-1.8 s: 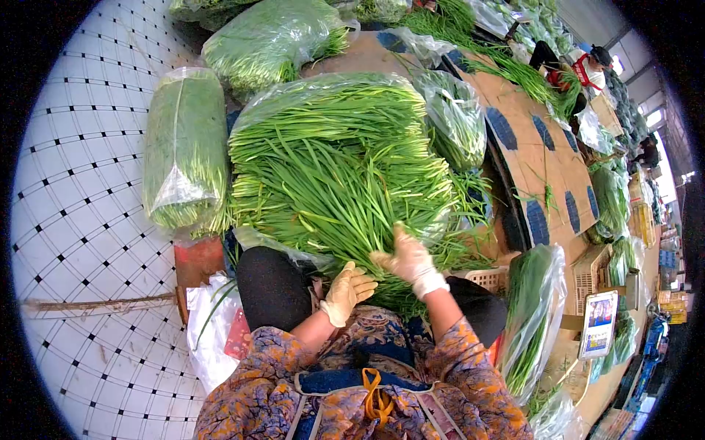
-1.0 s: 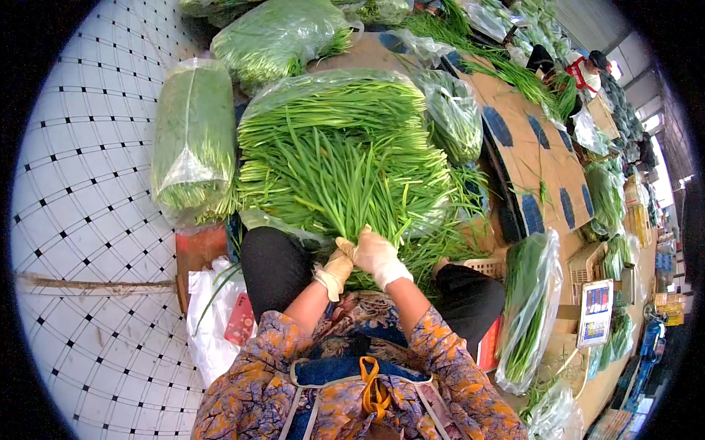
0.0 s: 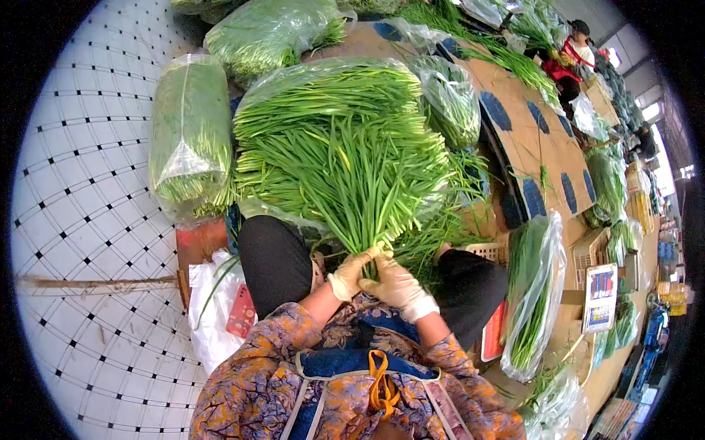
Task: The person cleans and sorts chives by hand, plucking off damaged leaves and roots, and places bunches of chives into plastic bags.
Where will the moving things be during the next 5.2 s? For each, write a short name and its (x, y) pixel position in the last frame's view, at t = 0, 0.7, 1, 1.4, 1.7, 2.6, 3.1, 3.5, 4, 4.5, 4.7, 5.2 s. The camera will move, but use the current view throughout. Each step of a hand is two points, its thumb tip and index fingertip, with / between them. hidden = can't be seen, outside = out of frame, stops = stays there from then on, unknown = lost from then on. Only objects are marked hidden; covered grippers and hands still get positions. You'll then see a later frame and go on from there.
bunch of green chives: (361, 198) (354, 216) (353, 209) (375, 210) (378, 200) (375, 209) (369, 212) (370, 212) (361, 193) (385, 217) (376, 224) (377, 225)
left hand: (376, 249)/(386, 245) (364, 257)/(375, 254) (360, 249)/(377, 247) (380, 263)/(382, 260) (383, 267)/(383, 253) (372, 268)/(378, 261) (378, 272)/(371, 259) (371, 260)/(380, 258) (374, 252)/(369, 245) (385, 270)/(395, 274) (379, 269)/(384, 267) (380, 270)/(392, 267)
right hand: (365, 277)/(374, 255) (406, 213)/(401, 221) (435, 237)/(429, 245) (420, 243)/(414, 246) (363, 267)/(384, 244) (374, 261)/(374, 254) (389, 259)/(399, 254) (374, 272)/(377, 275) (438, 238)/(429, 231) (383, 258)/(376, 255) (402, 249)/(403, 245) (382, 262)/(390, 266)

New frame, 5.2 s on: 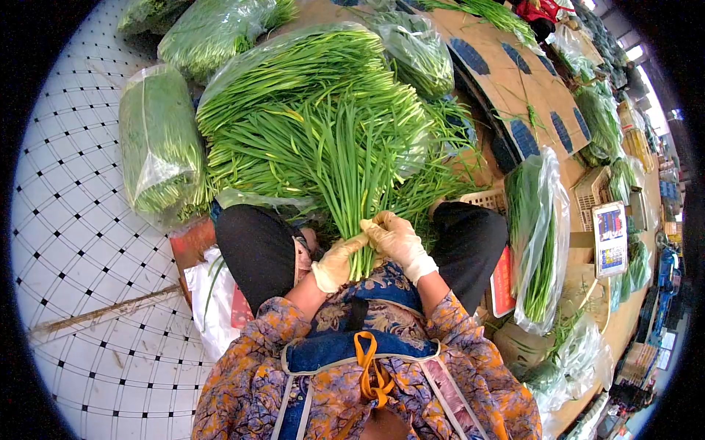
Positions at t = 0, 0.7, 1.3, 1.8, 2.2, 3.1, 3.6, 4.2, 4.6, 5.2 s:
bunch of green chives: (352, 189) (350, 187) (351, 178) (359, 184) (358, 180) (365, 184) (364, 194) (364, 176) (370, 178) (359, 181)
left hand: (363, 237)/(377, 231) (366, 239)/(370, 231) (367, 239)/(366, 229) (376, 245)/(373, 233) (381, 247)/(376, 231) (346, 223)/(369, 222) (361, 230)/(373, 231) (350, 224)/(367, 224) (356, 231)/(366, 229) (369, 236)/(376, 235)
right hand: (364, 227)/(375, 230) (455, 199)/(447, 204) (441, 192)/(434, 188) (372, 222)/(379, 205) (353, 204)/(357, 197) (366, 223)/(373, 223) (434, 205)/(424, 201) (372, 204)/(380, 203) (380, 213)/(388, 217) (384, 218)/(380, 222)

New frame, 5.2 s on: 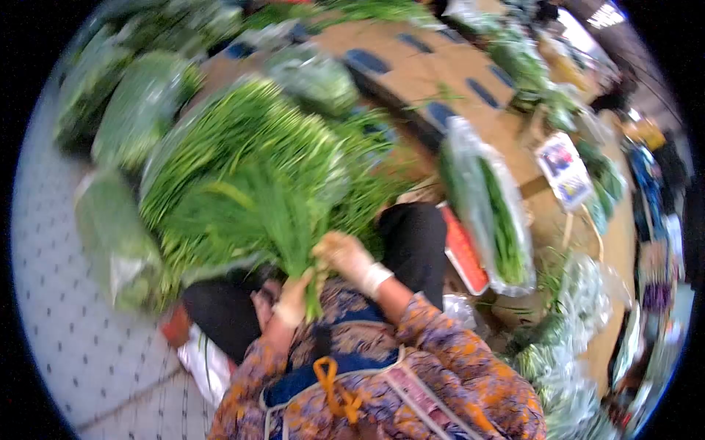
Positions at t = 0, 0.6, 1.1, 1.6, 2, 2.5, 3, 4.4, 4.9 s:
bunch of green chives: (284, 225) (290, 231) (287, 231) (283, 234) (318, 195) (419, 170) (464, 146) hidden hidden
left hand: (310, 271)/(317, 267) (311, 277)/(317, 269) (307, 281)/(316, 272) (301, 285)/(306, 275) (336, 282)/(315, 241) (368, 272)/(366, 248) (464, 136)/(472, 139) (288, 265)/(293, 260) (283, 248)/(283, 233)
right hand: (317, 251)/(315, 254) (394, 179)/(379, 182) (329, 194)/(320, 169) (350, 155)/(351, 156) (308, 242)/(307, 235) (415, 212)/(403, 201) (494, 215)/(506, 183) (299, 228)/(309, 216) (294, 231)/(307, 219)

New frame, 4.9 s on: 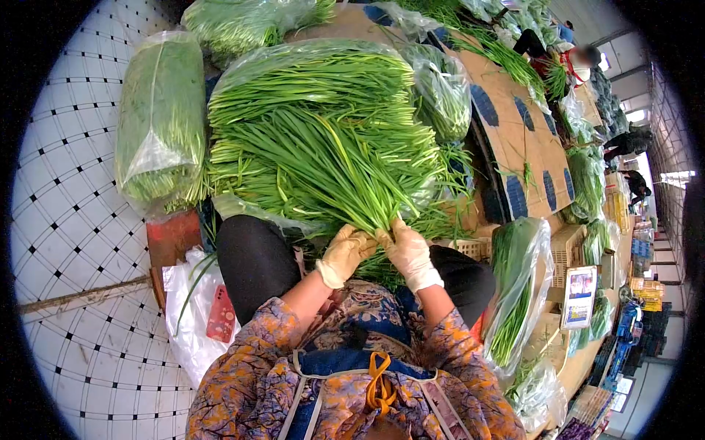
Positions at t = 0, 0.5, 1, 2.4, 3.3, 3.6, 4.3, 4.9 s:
second bunch of green chives: (352, 181) (343, 178) (362, 152) (362, 196) stops
left hand: (362, 240)/(368, 225) (358, 236)/(359, 229) (380, 226)/(382, 213) (361, 253)/(372, 251) (367, 266)/(370, 257) (362, 262)/(370, 257) (355, 254)/(367, 253) (358, 256)/(364, 253)
right hand: (381, 231)/(395, 225) (379, 222)/(407, 191) (404, 181)/(417, 167) (392, 256)/(395, 239) (375, 248)/(375, 253) (383, 261)/(385, 262) (392, 290)/(397, 284) (388, 266)/(387, 270)

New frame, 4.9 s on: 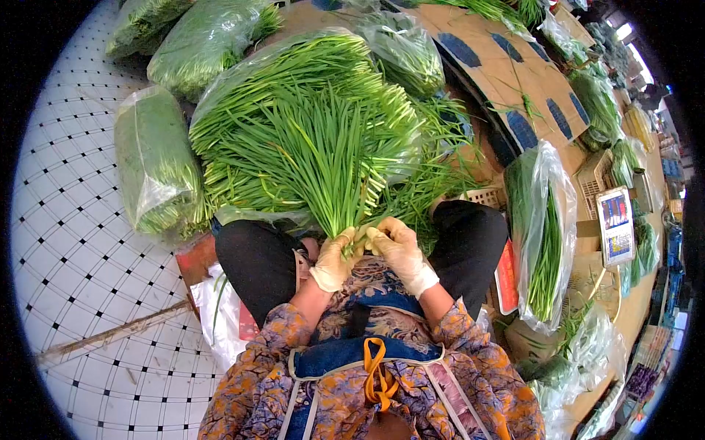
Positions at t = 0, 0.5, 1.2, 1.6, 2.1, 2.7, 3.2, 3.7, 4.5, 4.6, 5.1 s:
left hand: (347, 230)/(354, 226) (318, 229)/(340, 227) (344, 235)/(353, 229) (344, 237)/(353, 232) (327, 226)/(353, 226) (336, 224)/(349, 228) (339, 228)/(349, 225) (348, 236)/(353, 230) stops
right hand: (372, 231)/(374, 236) (360, 206)/(356, 217) (388, 243)/(384, 238) (370, 248)/(370, 248) (367, 211)/(376, 209) (348, 219)/(350, 224) (346, 220)/(355, 224) (380, 213)/(376, 218) (368, 221)/(368, 225) (383, 212)/(375, 219) (355, 210)/(364, 197)

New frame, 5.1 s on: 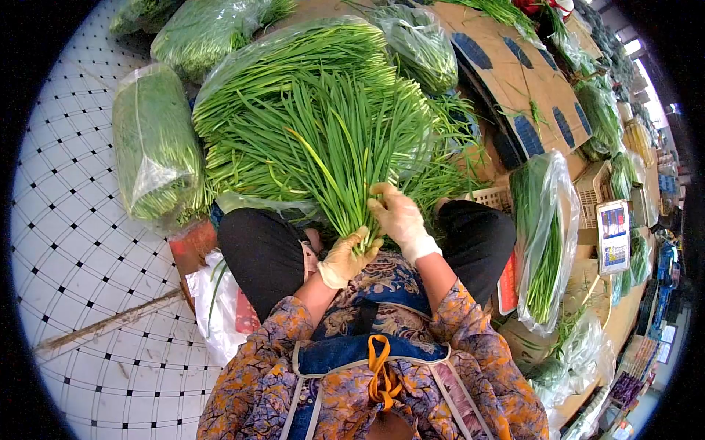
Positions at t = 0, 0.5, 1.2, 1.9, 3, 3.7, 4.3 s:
left hand: (360, 229)/(370, 225) (363, 240)/(366, 227) (359, 238)/(370, 225) (356, 229)/(367, 223) (375, 246)/(378, 243) (362, 230)/(371, 225) (353, 224)/(370, 221)
right hand: (370, 204)/(379, 192) (362, 229)/(379, 226) (362, 216)/(373, 215) (369, 201)/(378, 197) (346, 194)/(353, 183) (452, 165)/(448, 158) (457, 169)/(464, 163)

